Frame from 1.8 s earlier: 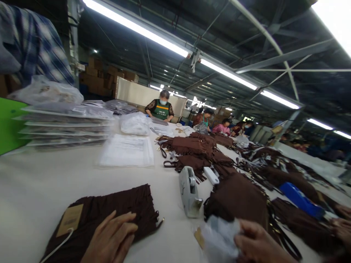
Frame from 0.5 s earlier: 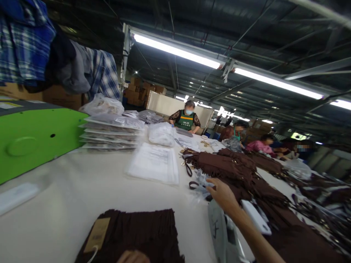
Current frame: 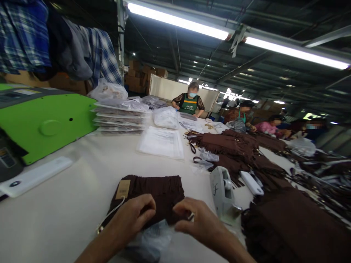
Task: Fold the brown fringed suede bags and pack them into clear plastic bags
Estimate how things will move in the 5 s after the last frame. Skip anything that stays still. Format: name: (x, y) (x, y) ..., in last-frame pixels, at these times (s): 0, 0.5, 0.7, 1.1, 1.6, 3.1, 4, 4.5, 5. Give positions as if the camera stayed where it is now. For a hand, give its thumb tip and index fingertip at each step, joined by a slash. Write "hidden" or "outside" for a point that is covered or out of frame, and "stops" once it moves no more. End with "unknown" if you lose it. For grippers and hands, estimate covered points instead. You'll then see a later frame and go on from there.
brown fringed suede bag with tag: (148, 201) (148, 201) (148, 201) (148, 201) (148, 201) (154, 202) (160, 198) (166, 196) (168, 182)
small clear plastic bag: (151, 240) (151, 246) (159, 222) (165, 211) (161, 212) (164, 200) (164, 200) (164, 200) hidden
left hand: (152, 215)/(151, 219) (145, 230)/(147, 232) (154, 237)/(158, 214) (161, 206)/(158, 210) (159, 205)/(163, 193) (127, 187)/(127, 176) (150, 212)/(151, 187) (144, 199)/(145, 177) (159, 173)/(161, 161)
right hand: (176, 235)/(173, 217) (167, 249)/(165, 250) (171, 229)/(171, 233) (174, 212)/(174, 216) (161, 202)/(166, 208) (182, 182)/(181, 178) (184, 198)/(178, 189) (190, 192)/(188, 182) (180, 178)/(175, 176)

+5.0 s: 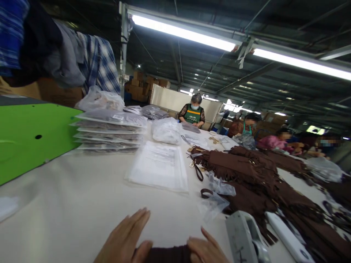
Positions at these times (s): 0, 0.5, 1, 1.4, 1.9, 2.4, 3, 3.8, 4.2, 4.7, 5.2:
brown fringed suede bag with tag: (167, 256) hidden hidden hidden hidden hidden hidden hidden hidden hidden (118, 249)
left hand: (152, 229)/(158, 205) (159, 186)/(158, 185) (157, 179)/(155, 177) (158, 180)/(156, 177) (158, 177)/(156, 176) (159, 177)/(157, 177) (157, 176)/(155, 175) (157, 179)/(157, 181) (159, 182)/(158, 183) (161, 186)/(161, 184) (155, 181)/(157, 181)
right hand: (187, 242)/(178, 235) (169, 189)/(164, 190) (166, 182)/(165, 184) (167, 180)/(166, 181) (165, 178)/(164, 178) (167, 180)/(166, 181) (165, 181)/(164, 181) (163, 183)/(164, 185) (163, 183)/(162, 186) (167, 183)/(165, 185) (169, 190)/(169, 189)

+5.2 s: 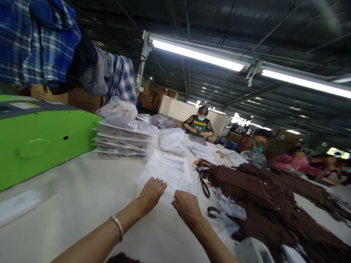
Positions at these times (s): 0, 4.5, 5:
brown fringed suede bag with tag: (122, 259) hidden outside
large clear plastic bag with printed text: (167, 179) hidden (152, 262)

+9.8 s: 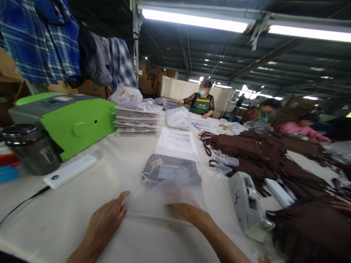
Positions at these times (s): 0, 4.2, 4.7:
large clear plastic bag with printed text: (167, 194) (168, 182) (170, 188)
left hand: (122, 204)/(128, 194) (167, 200)/(163, 199) (158, 208)/(159, 208)

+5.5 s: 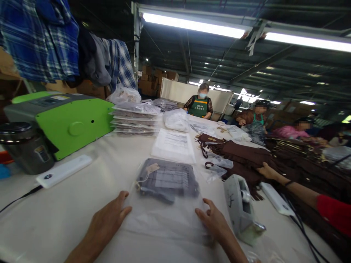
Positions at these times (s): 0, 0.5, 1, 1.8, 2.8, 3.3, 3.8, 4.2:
large clear plastic bag with printed text: (166, 199) (165, 199) (166, 199) (164, 191) (161, 192) (163, 191) (161, 188) (157, 183)
left hand: (125, 204)/(126, 197) (109, 209)/(112, 194) (120, 211)/(132, 207) (117, 195)/(122, 195) (125, 194)/(123, 200) (129, 180)/(127, 183) (164, 210)/(169, 192) (165, 211)/(171, 196)
right hand: (200, 208)/(203, 201) (217, 229)/(217, 214) (211, 222)/(200, 216) (208, 224)/(203, 221) (198, 212)/(196, 222) (196, 202)/(198, 210) (198, 201)/(198, 209) (266, 213)/(262, 223)

